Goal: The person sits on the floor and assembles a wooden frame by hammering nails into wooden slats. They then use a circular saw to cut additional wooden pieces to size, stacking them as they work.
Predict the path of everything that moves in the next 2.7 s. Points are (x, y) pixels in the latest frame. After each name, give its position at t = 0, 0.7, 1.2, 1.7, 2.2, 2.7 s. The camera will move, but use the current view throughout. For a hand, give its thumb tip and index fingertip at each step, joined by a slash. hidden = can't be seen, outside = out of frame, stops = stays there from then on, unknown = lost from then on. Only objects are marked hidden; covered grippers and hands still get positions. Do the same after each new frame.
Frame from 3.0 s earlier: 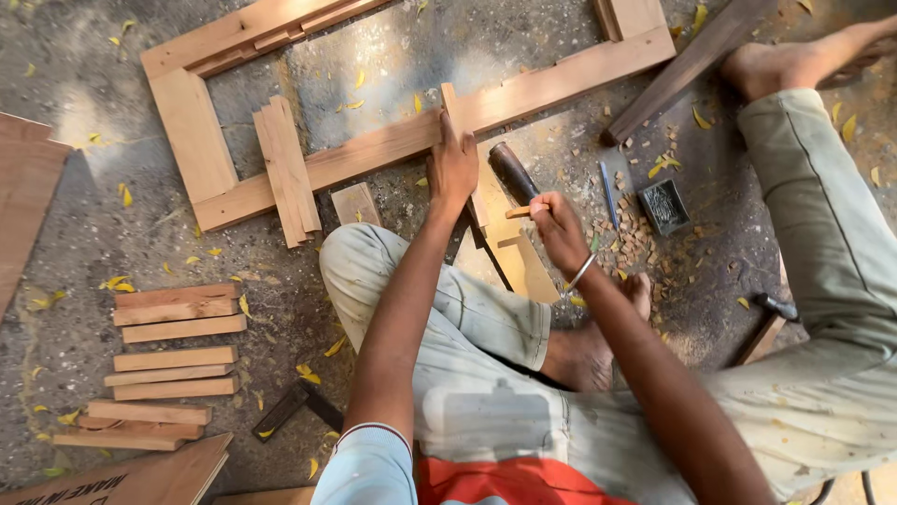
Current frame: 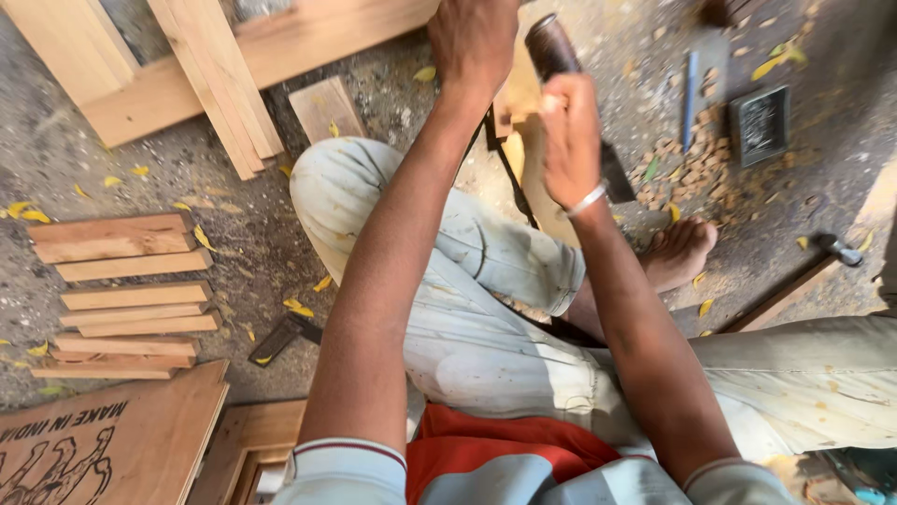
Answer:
light wooden slat: hidden (454, 39) (468, 58) (475, 66) (499, 79) (504, 65)
small wooden marking gauge: (530, 112) (634, 29) (511, 98) (523, 36) (491, 31) outside
right hand: (553, 98)/(551, 98) (669, 13)/(655, 34) (526, 85)/(522, 89) (545, 24)/(538, 26) (495, 19)/(507, 12) outside

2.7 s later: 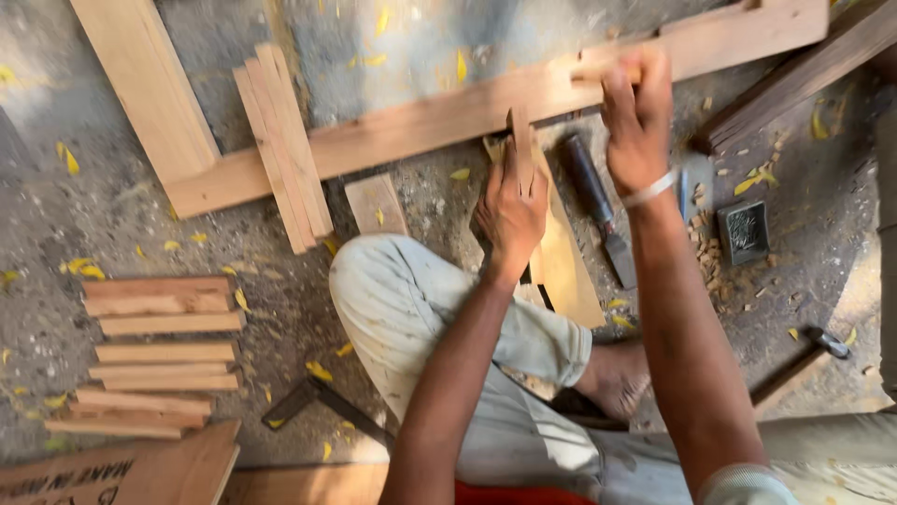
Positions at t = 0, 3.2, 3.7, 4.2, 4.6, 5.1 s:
light wooden slat: (523, 168) hidden hidden (510, 186) (478, 121) (452, 151)
small wooden marking gauge: (600, 73) (524, 241) (519, 241) (534, 236) (720, 195) (638, 155)
right hand: (611, 75)/(614, 81) (533, 235)/(540, 235) (533, 226)/(535, 226) (544, 228)/(545, 226) (723, 182)/(726, 193) (666, 169)/(676, 165)

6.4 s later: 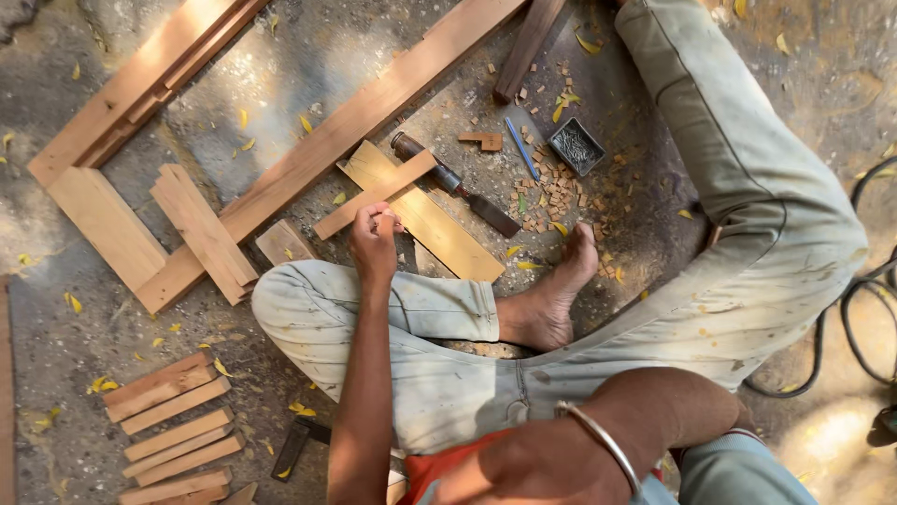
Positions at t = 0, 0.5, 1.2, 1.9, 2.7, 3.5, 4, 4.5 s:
small box of nails: (576, 146) (576, 146) (576, 146) (576, 146) (465, 185) (309, 393) (299, 388) (299, 388)
bundle of wooden slats: (205, 233) (205, 233) (205, 233) (205, 233) (205, 233) (205, 233) (205, 233) (194, 212)
yellowish wooden plank: (422, 213) (422, 213) (422, 213) (422, 213) (422, 213) (422, 213) (404, 199) (428, 189)
left hand: (388, 213)/(387, 207) (377, 208)/(377, 201) (608, 317)/(604, 305) (276, 153)/(249, 123) (411, 197)/(403, 183) (307, 378)/(306, 362) (235, 304)/(214, 304) (248, 217)/(194, 228)
right hand: outside outside/(601, 478) outside (679, 128)/(682, 129) (467, 214)/(497, 175) (482, 208)/(497, 174) (446, 254)/(461, 194) (459, 245)/(485, 199)

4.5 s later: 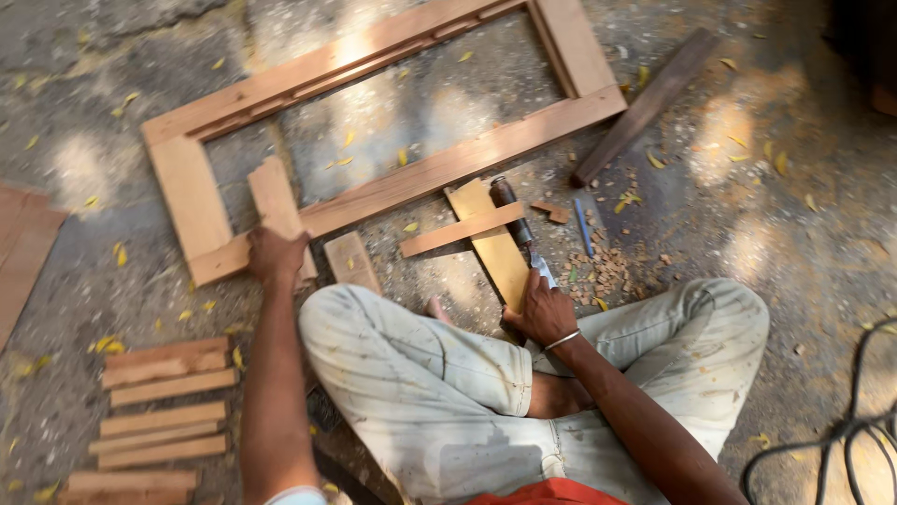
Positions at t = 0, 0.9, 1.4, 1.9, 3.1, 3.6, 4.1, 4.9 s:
light wooden slat: (462, 230) (462, 230) (455, 242) (614, 282) (726, 241) (714, 227) (643, 246) (526, 277)
bundle of wooden slats: (280, 213) (286, 219) (384, 203) (481, 208) (478, 217) stops
long dark wooden beam: (645, 108) (645, 108) (645, 108) (645, 108) (522, 47) (224, 198) (189, 347) (209, 305)
yellowish wooden plank: (493, 250) (523, 242) (526, 250) stops
left hand: (314, 231)/(261, 228) (312, 234)/(266, 228) (375, 224)/(360, 185) (457, 230)/(460, 191) (501, 111)/(469, 112) (253, 263)/(218, 267) (234, 353)/(214, 384) (362, 258)/(330, 243)
right hand: (501, 307)/(534, 272) (522, 290)/(560, 270) (477, 231)/(479, 212) (637, 316)/(649, 299) (707, 288)/(698, 287) (705, 286)/(703, 288) (700, 284)/(702, 290) (565, 300)/(567, 269)

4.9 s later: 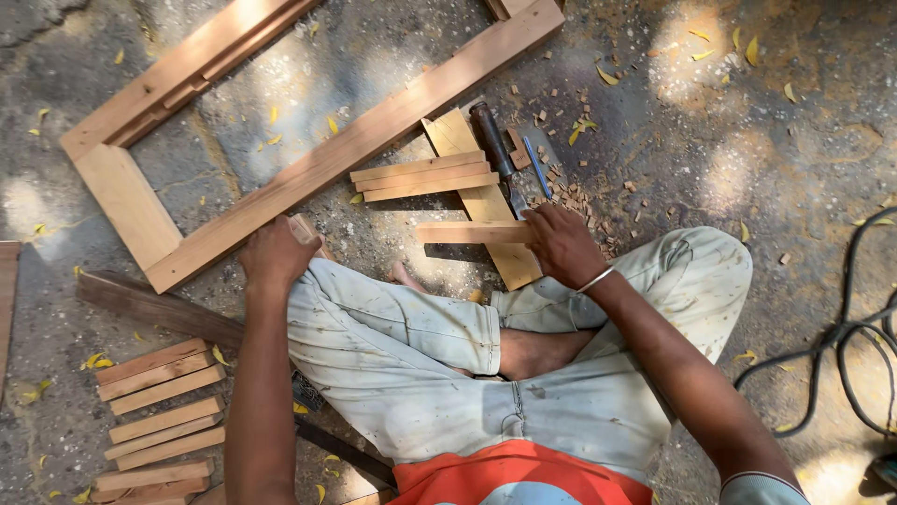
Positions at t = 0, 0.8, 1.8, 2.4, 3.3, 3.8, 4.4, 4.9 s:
light wooden slat: (479, 231) (442, 217) (454, 206) (443, 183) (437, 191) (447, 188) (436, 191) (436, 191)
short flat wooden block: (304, 231) (356, 231) (383, 206) stops
dark-handled chisel: (500, 161) (500, 161) (500, 161) (500, 161) (529, 152) (621, 104) (163, 284) (238, 393)
left hand: (317, 237)/(284, 227) (381, 230)/(345, 218) (428, 214)/(407, 168) (438, 206)/(411, 155) (430, 218)/(428, 162) (445, 217)/(437, 158) (205, 249)/(200, 244) (259, 394)/(241, 388)
right hand: (530, 247)/(526, 215) (441, 181)/(434, 151) (460, 219)/(464, 154) (523, 196)/(544, 183) (526, 165)/(531, 176) (622, 117)/(613, 137) (405, 283)/(394, 263) unknown

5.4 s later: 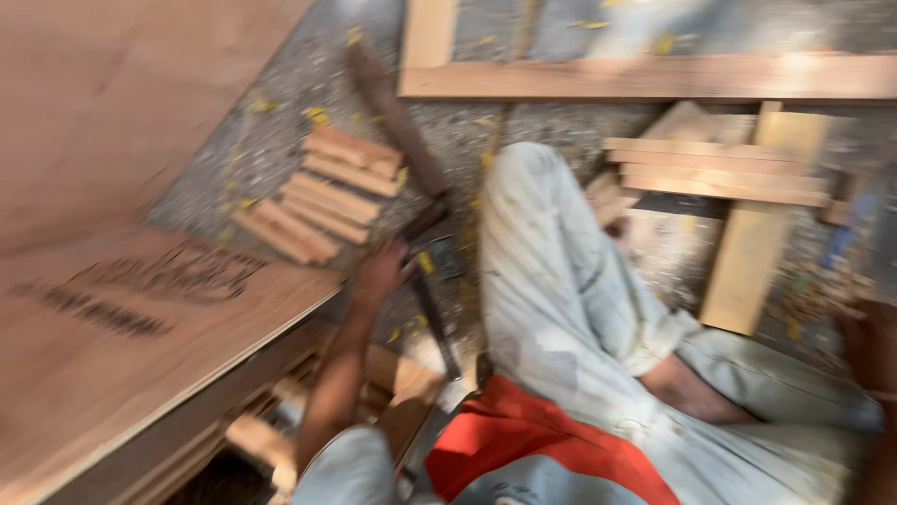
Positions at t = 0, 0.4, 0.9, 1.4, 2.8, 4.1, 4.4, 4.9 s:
light wooden slat: (723, 185) (723, 185) (712, 186) (708, 180) (776, 220) (737, 200) (745, 194) (748, 192)
bundle of wooden slats: (704, 157) (704, 157) (696, 157) (695, 151) (674, 147) stops
black metal try square: (421, 283) (420, 285) (351, 209) (334, 53) (782, 229) (783, 218) (786, 213) (796, 216)
left hand: (414, 266)/(402, 241) (396, 291)/(388, 270) (327, 215)/(309, 188) (296, 95)/(252, 83) (750, 204)/(761, 164) (736, 222)/(787, 166) (738, 214)/(786, 155) (760, 213)/(781, 151)
right hand: (829, 322)/(845, 317) (789, 224)/(841, 199) (782, 197)/(806, 182) (752, 166)/(815, 165) (842, 223)/(845, 220) outside outside outside

